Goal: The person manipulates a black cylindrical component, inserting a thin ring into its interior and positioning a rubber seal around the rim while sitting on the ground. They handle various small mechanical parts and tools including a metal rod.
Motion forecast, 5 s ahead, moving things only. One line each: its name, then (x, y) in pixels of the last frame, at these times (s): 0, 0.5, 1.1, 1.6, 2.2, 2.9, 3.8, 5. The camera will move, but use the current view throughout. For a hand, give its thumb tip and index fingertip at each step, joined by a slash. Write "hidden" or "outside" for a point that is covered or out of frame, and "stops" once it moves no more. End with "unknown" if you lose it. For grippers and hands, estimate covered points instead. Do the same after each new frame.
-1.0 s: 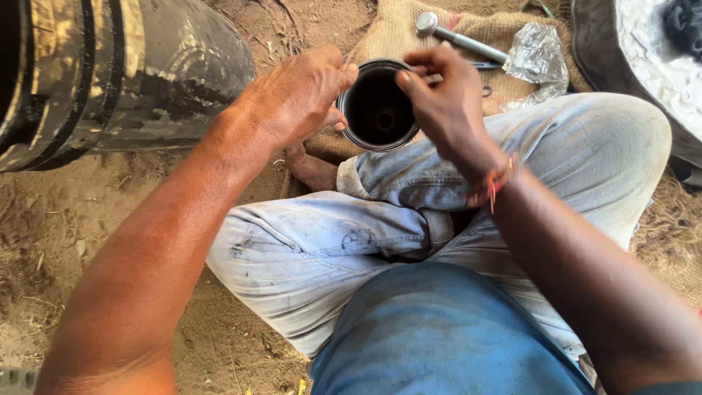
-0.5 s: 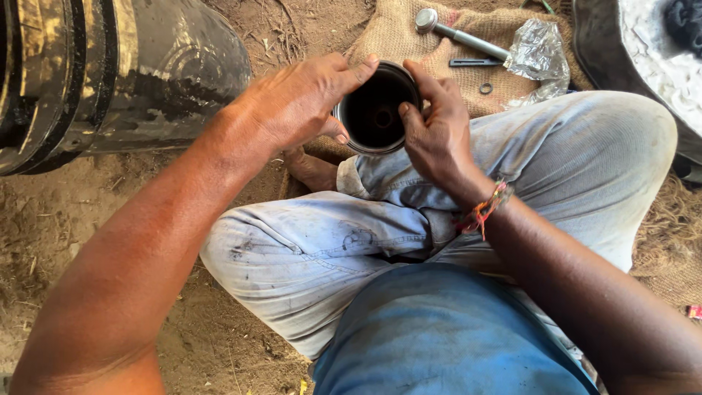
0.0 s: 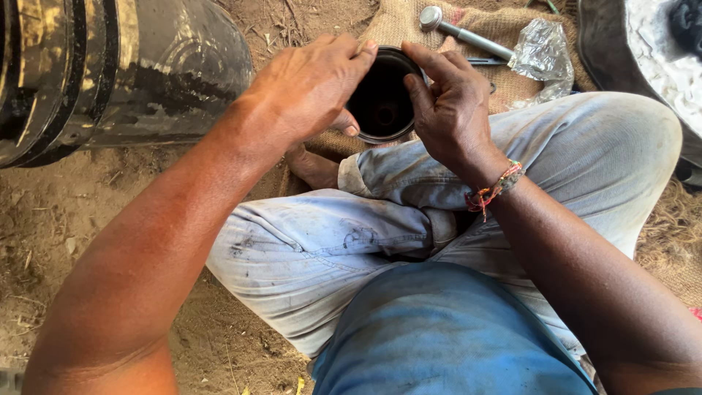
black hollow metal cylinder: (383, 94) (384, 104) (384, 102) (387, 106) (389, 100) (389, 100) (392, 98) (404, 110)
left hand: (347, 118)/(370, 44) (350, 136)/(383, 51) (384, 150)/(342, 56) (386, 155)/(381, 43) (398, 153)/(378, 46) (404, 152)/(375, 49) (408, 147)/(379, 44) (412, 145)/(414, 65)
right hand: (409, 78)/(409, 42) (417, 97)/(401, 64) (406, 66)/(371, 40) (411, 81)/(400, 58) (433, 80)/(430, 76) (421, 80)/(422, 83) (424, 78)/(430, 76) (424, 78)/(430, 82)

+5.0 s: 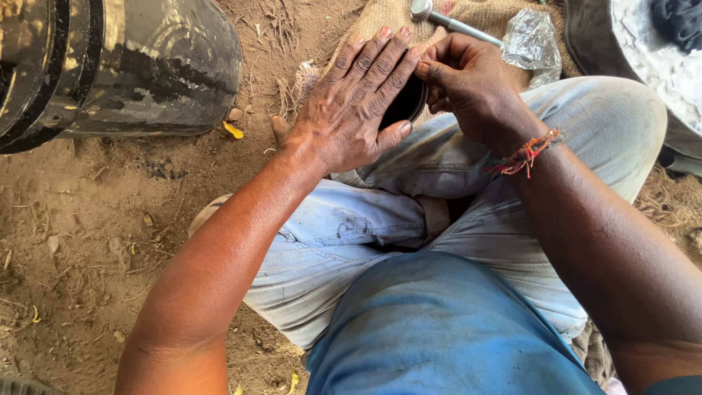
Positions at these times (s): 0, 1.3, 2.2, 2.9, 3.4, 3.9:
black hollow metal cylinder: (399, 93) (396, 84) (394, 75) (408, 88) (419, 80) (384, 74)
small grey-blue rag: hidden hidden hidden hidden (594, 164) outside
left hand: (408, 129)/(410, 48) (415, 120)/(421, 48) (406, 111)/(407, 36) (426, 112)/(411, 40) (434, 92)/(420, 16) (394, 84)/(382, 17)
right hand: (419, 62)/(425, 65) (416, 95)/(418, 70) (420, 75)/(414, 56) outside (571, 210)/(598, 177) outside

